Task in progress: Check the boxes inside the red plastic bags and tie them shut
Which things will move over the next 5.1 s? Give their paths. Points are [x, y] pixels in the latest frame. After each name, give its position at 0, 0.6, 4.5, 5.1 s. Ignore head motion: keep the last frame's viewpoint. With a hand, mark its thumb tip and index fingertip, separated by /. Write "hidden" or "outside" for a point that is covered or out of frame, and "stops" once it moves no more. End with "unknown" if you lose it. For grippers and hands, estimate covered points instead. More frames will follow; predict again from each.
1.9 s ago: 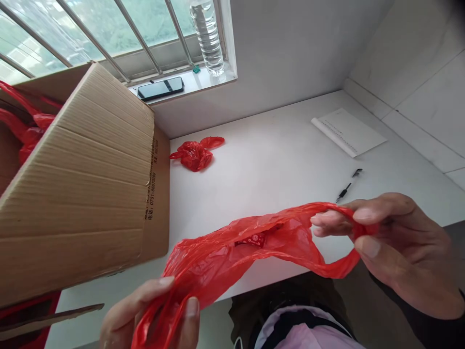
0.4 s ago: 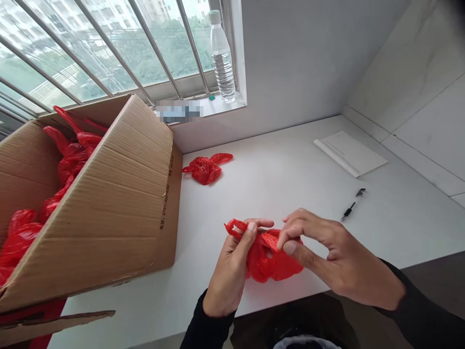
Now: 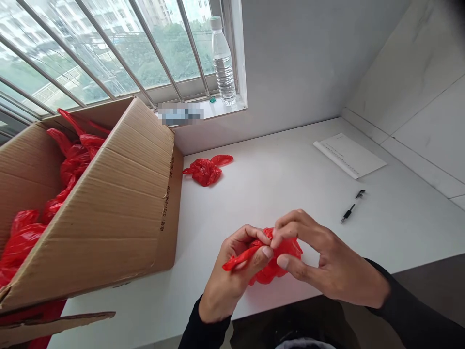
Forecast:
red plastic bag with small boxes: [273, 258] [275, 265] [39, 199] [39, 199]
red plastic bag with small boxes: [205, 172] [205, 172] [205, 172] [239, 217]
left hand: [272, 246]/[271, 247] [261, 253]/[275, 234] [223, 194]/[218, 186] [230, 221]/[229, 206]
right hand: [278, 260]/[268, 249] [271, 244]/[263, 246] [282, 246]/[277, 236] [284, 242]/[278, 234]

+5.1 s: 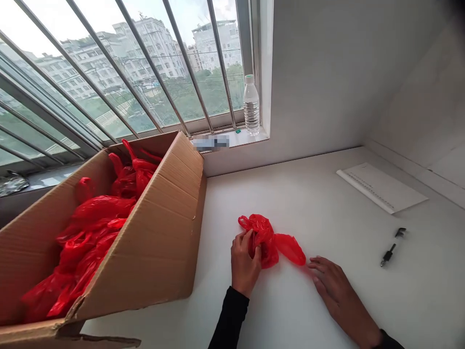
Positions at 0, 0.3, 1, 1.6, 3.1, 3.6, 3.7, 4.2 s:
red plastic bag with small boxes: [263, 242] [282, 270] [292, 278] [291, 274] [294, 274] [291, 274] [288, 273] [286, 280]
left hand: [255, 246]/[254, 230] [262, 253]/[269, 246] [272, 278]/[280, 264] [281, 287]/[290, 285] [271, 280]/[274, 274] [259, 274]/[256, 278] [254, 275]/[253, 277] [257, 284]/[255, 290]
right hand: [316, 280]/[307, 268] [316, 265]/[308, 252] [315, 276]/[308, 271] [305, 274]/[299, 273] [319, 269]/[313, 268] [325, 265]/[328, 273] [331, 265]/[332, 273] [332, 284]/[327, 270]

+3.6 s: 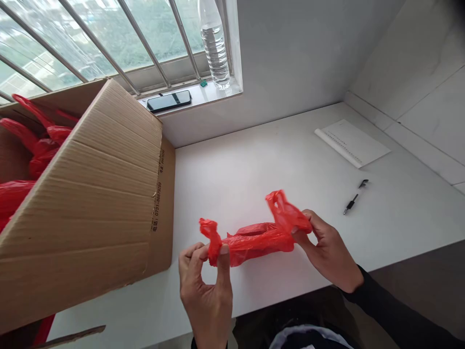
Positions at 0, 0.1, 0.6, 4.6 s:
red plastic bag with small boxes: [257, 242] [254, 242] [251, 251] [249, 263]
left hand: [224, 248]/[222, 252] [219, 250]/[218, 252] [219, 260]/[220, 265] [209, 264]/[214, 250]
right hand: [292, 227]/[295, 233] [297, 226]/[298, 233] [297, 244]/[293, 232] unknown

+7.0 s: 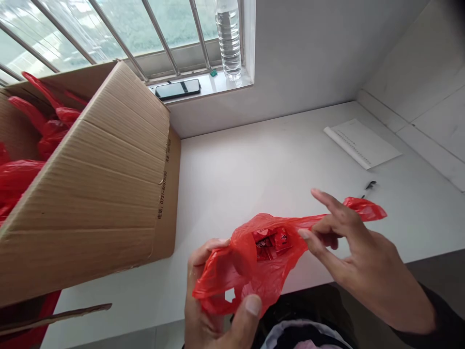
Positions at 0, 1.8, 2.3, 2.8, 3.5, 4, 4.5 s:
red plastic bag with small boxes: [264, 256] [282, 246] [285, 252] [284, 249] [273, 239] [270, 248] [264, 244]
right hand: [308, 235]/[312, 194] [314, 271]/[303, 276] [318, 255]/[305, 243] [296, 274]/[276, 255] [293, 287]/[278, 265] [286, 243]/[280, 243] [266, 254]/[251, 219]

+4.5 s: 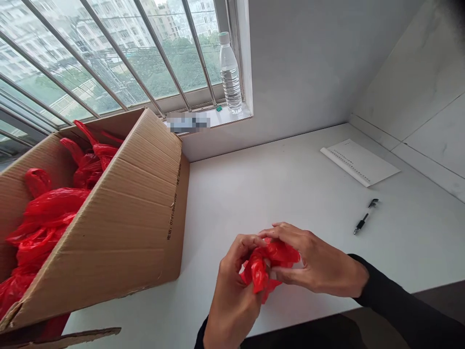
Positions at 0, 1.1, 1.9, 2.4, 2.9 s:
red plastic bag with small boxes: [267, 264] [277, 269] [273, 267] [275, 266] [270, 264]
left hand: [273, 263]/[268, 254] [260, 269]/[273, 251] [252, 266]/[260, 248] [260, 265]/[262, 243] [235, 251]/[241, 245]
right hand: [270, 274]/[254, 240] [275, 248]/[281, 256] [278, 247]/[284, 255] [281, 241]/[279, 245] [284, 238]/[277, 219]

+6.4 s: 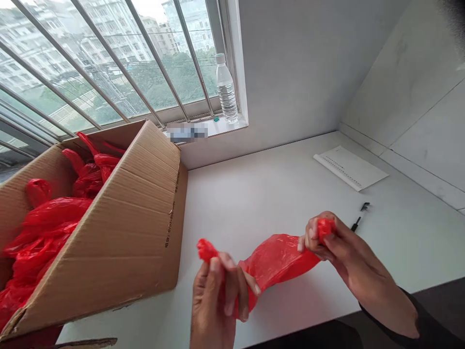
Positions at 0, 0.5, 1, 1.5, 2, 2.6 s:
red plastic bag with small boxes: [275, 262] [271, 266] [269, 268] [265, 266] [272, 277] [274, 276]
left hand: [218, 254]/[240, 271] [283, 269]/[286, 290] [270, 253]/[277, 253] [269, 257]/[267, 259] [255, 275]/[273, 260] [256, 275]/[261, 246]
right hand: [322, 230]/[317, 250] [272, 282]/[257, 255] [276, 260]/[264, 248] [276, 281]/[272, 275] [270, 246]/[254, 242] [273, 247]/[273, 256]

